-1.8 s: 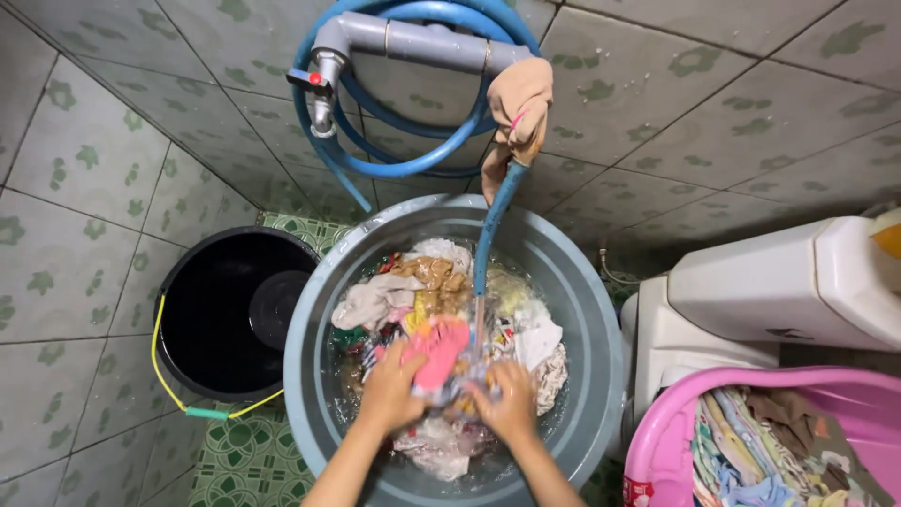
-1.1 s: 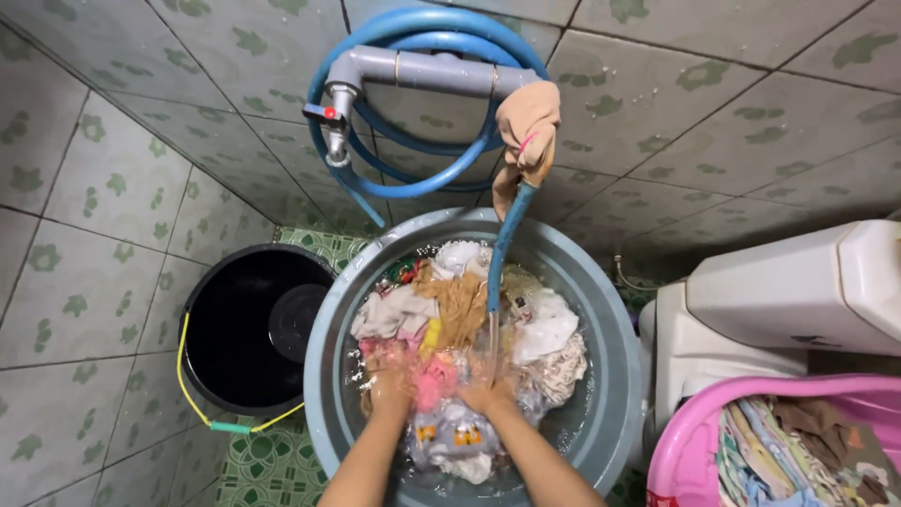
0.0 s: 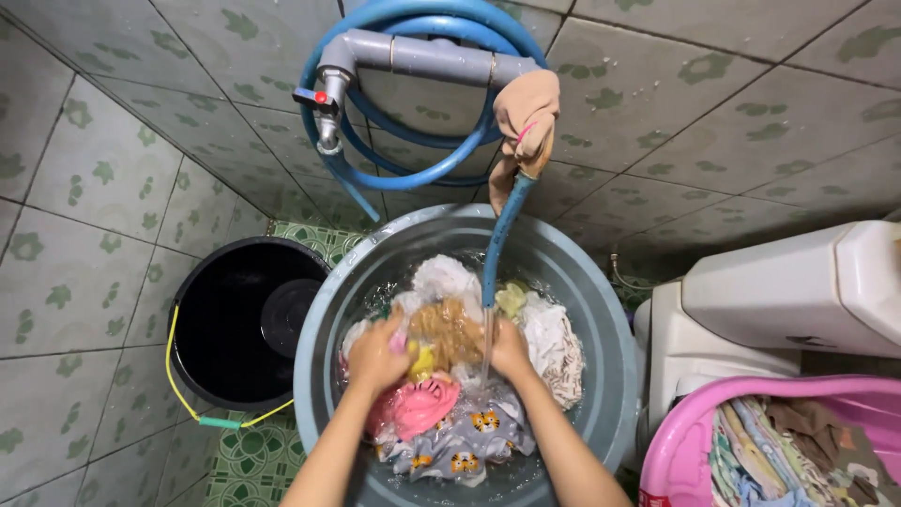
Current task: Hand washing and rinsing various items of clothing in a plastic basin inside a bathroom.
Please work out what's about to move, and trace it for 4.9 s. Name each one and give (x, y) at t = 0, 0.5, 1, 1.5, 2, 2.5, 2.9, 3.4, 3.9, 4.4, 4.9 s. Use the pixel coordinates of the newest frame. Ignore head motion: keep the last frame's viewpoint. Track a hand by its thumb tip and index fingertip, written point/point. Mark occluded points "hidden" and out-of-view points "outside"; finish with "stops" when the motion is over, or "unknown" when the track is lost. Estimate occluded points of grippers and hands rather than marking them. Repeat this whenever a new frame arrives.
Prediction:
small white cloth: (542, 331) (542, 331) (542, 331) (542, 331) (564, 349) (637, 497) outside outside (509, 356) (497, 349) (517, 334)
tan brown garment: (445, 332) (452, 447) (439, 390) (451, 384) (466, 383) (472, 403) stops
left hand: (415, 354)/(403, 318) (433, 484)/(431, 411) (416, 368)/(409, 346) (432, 388)/(418, 363) (433, 403)/(424, 363) (505, 376)/(487, 333) (510, 344)/(504, 336) (476, 313)/(478, 312) (477, 296)/(479, 298) (480, 301)/(500, 316) (489, 306)/(497, 310)
right hand: (475, 339)/(484, 335) (473, 446)/(499, 395) (449, 400)/(456, 343) (457, 372)/(475, 361) (526, 356)/(533, 332) (560, 377)/(555, 357) (588, 349)/(594, 343) (550, 340)/(573, 341) (494, 339)/(489, 325) (476, 344)/(479, 347) (514, 314)/(506, 310)

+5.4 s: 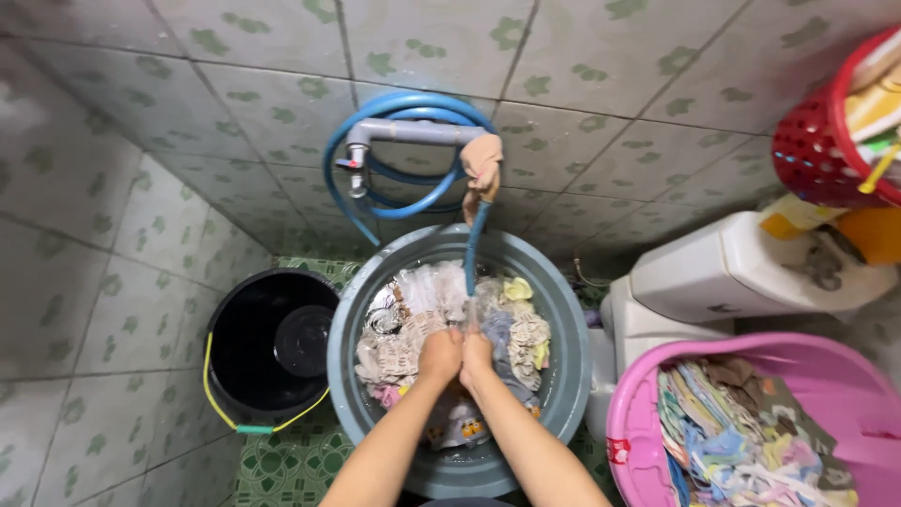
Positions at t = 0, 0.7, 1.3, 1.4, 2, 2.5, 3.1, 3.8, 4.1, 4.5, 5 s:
small white cloth: (459, 335) (270, 323) (300, 350) (300, 350) (300, 350) (300, 350) (300, 350) (300, 350) (300, 350) (300, 350) hidden
cream cloth with brown print: (408, 345) (408, 345) (418, 345) (422, 352) (503, 313) (466, 315) (471, 323) (456, 313) (408, 320) (291, 325) (302, 347)
left hand: (457, 327)/(458, 342) (241, 323)/(244, 325) (376, 331)/(368, 320) (396, 338)/(393, 326) (482, 345)/(474, 328) (466, 323)/(471, 307) (446, 303)/(472, 309) (458, 302)/(459, 306) (388, 307)/(391, 306) (229, 312)/(243, 320) (357, 267)/(357, 264)
right hand: (476, 319)/(461, 326) (294, 315)/(291, 307) (431, 364)/(445, 317) (439, 358)/(449, 330) (526, 295)/(515, 287) (456, 343)/(473, 305) (482, 319)/(477, 298) (461, 307)/(457, 305) (408, 307)/(403, 303) (298, 331)/(287, 313) (398, 251)/(390, 247)

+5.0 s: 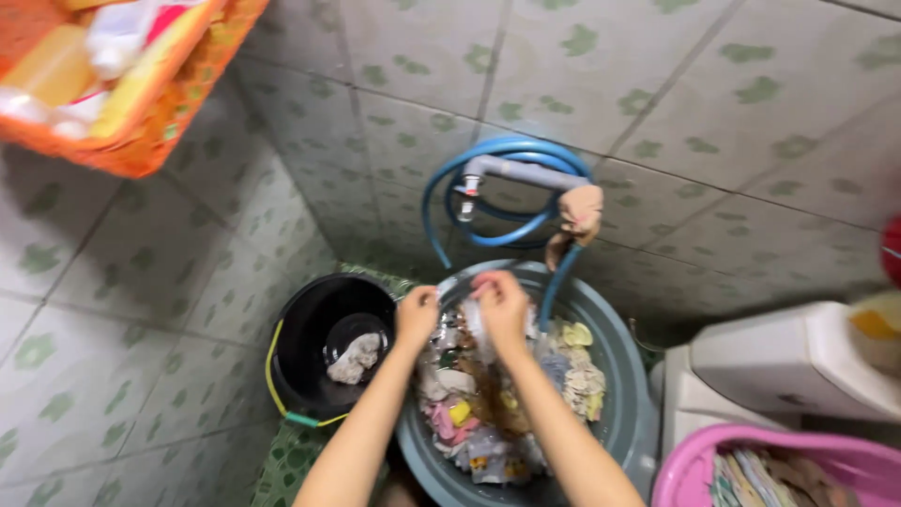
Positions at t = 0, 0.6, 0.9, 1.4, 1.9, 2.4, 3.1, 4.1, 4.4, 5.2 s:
pale taupe cloth: hidden hidden hidden hidden hidden hidden (482, 353) (543, 336) (541, 333) (561, 362)
left hand: (436, 291)/(435, 288) (553, 284)/(553, 253) (551, 287)/(551, 254) (551, 290)/(553, 253) (551, 291)/(554, 253) (543, 297)/(547, 259) (469, 376)/(471, 356) (519, 321)/(520, 314) (486, 324)/(482, 301) (512, 323)/(519, 326)
right hand: (484, 285)/(478, 280) (579, 229)/(573, 214) (576, 229)/(572, 217) (573, 229)/(569, 216) (573, 228)/(569, 216) (575, 236)/(578, 219) (491, 366)/(492, 337) (563, 358)/(561, 338) (583, 323)/(581, 317) (621, 351)/(601, 343)

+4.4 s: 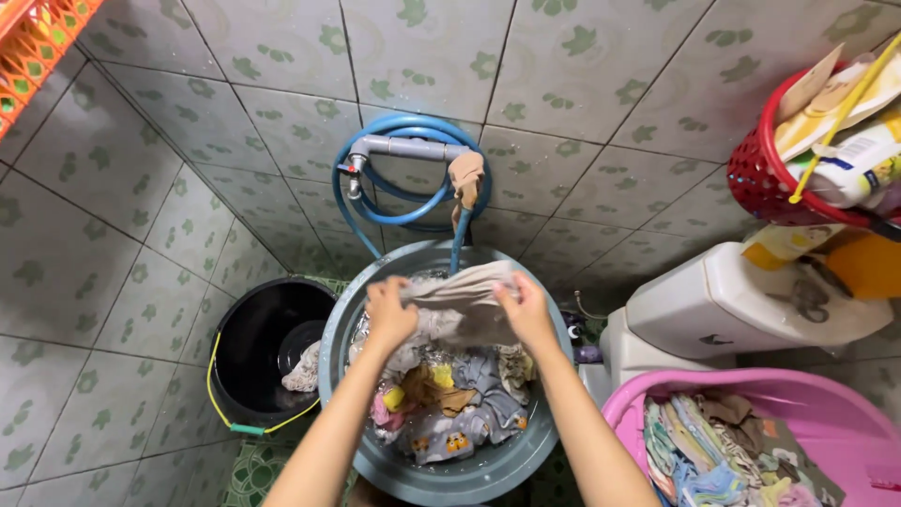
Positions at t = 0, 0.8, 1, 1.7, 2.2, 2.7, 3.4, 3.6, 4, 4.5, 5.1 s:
pale taupe cloth: (458, 303) (485, 328) (470, 321) (440, 302) (439, 292) (433, 277) (289, 366) (302, 366) stops
light grey garment: hidden hidden hidden hidden hidden hidden (354, 372) (361, 371) (386, 389) (433, 336) (463, 309)
light pink cloth: hidden hidden hidden hidden hidden hidden hidden hidden (388, 421) (431, 371) (449, 374)
left hand: (411, 304)/(403, 282) (435, 300)/(443, 302) (465, 332)/(459, 326) (409, 296)/(436, 308) (413, 265)/(428, 281) (417, 269)/(412, 278) (241, 340)/(233, 341) (271, 347)/(276, 347) (329, 336)/(333, 333) (412, 355)/(415, 331) (410, 283)/(412, 275)
right hand: (495, 287)/(494, 283) (545, 313)/(529, 309) (477, 342)/(499, 315) (428, 306)/(446, 294) (444, 268)/(442, 256) (428, 265)/(426, 270) (355, 353)/(354, 346) (364, 417)/(362, 362) (404, 393)/(405, 379) (450, 354)/(447, 345) (503, 314)/(513, 303)

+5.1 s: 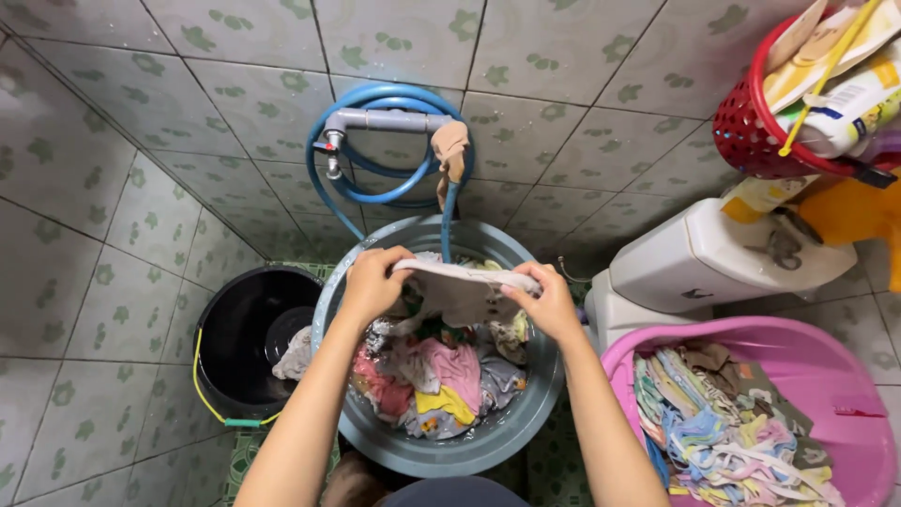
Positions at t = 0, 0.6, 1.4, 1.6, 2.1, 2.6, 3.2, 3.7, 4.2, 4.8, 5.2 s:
light grey garment: (465, 289) (464, 268) (450, 333) (450, 339) (448, 316) (425, 335) (452, 311) (466, 269) (428, 239) (466, 293) (498, 261)
left hand: (410, 267)/(411, 259) (380, 235)/(381, 230) (434, 340)/(433, 331) (431, 343)/(428, 341) (408, 306)/(405, 294) (406, 392)/(411, 367) (433, 308)/(422, 307) (514, 256)/(476, 240) (340, 206)/(347, 225) (452, 251)/(467, 258) (485, 266)/(500, 252)
right hand: (506, 290)/(514, 278) (527, 267)/(533, 241) (460, 339)/(459, 324) (458, 336)/(460, 336) (498, 321)/(496, 307) (425, 399)/(420, 371) (469, 326)/(477, 313) (433, 328)/(452, 258) (484, 249)/(487, 224) (458, 308)/(461, 286) (509, 225)/(487, 227)

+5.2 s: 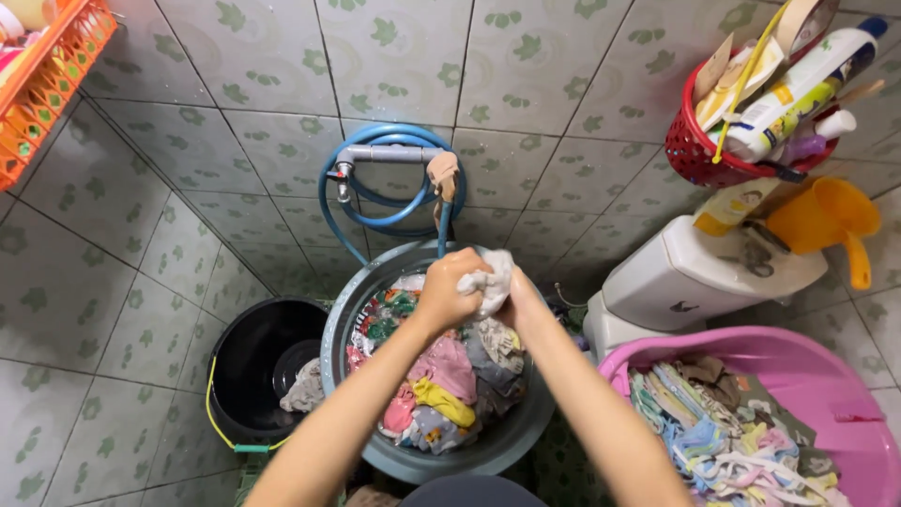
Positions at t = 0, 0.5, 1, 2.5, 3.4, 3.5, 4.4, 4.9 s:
light grey garment: (487, 282) (476, 273) (343, 293) (305, 366) stops
yellow cloth: (442, 403) (442, 403) (442, 403) (436, 379) (473, 299) (441, 293) (462, 282) (459, 292)
light pink cloth: (445, 365) (445, 365) (445, 365) (439, 366) (492, 325) (496, 315) (490, 313) (497, 303)
left hand: (474, 284)/(486, 271) (486, 296)/(483, 282) (305, 271)/(312, 265) (408, 377)/(408, 379) (434, 301)/(438, 292) (411, 282)/(419, 279) (463, 273)/(469, 275) (434, 274)/(445, 253)
right hand: (497, 253)/(478, 256) (458, 247)/(452, 253) (375, 295)/(368, 282) (456, 405)/(460, 379) (501, 313)/(499, 309) (517, 302)/(513, 305) (485, 274)/(480, 275) (497, 275)/(499, 272)

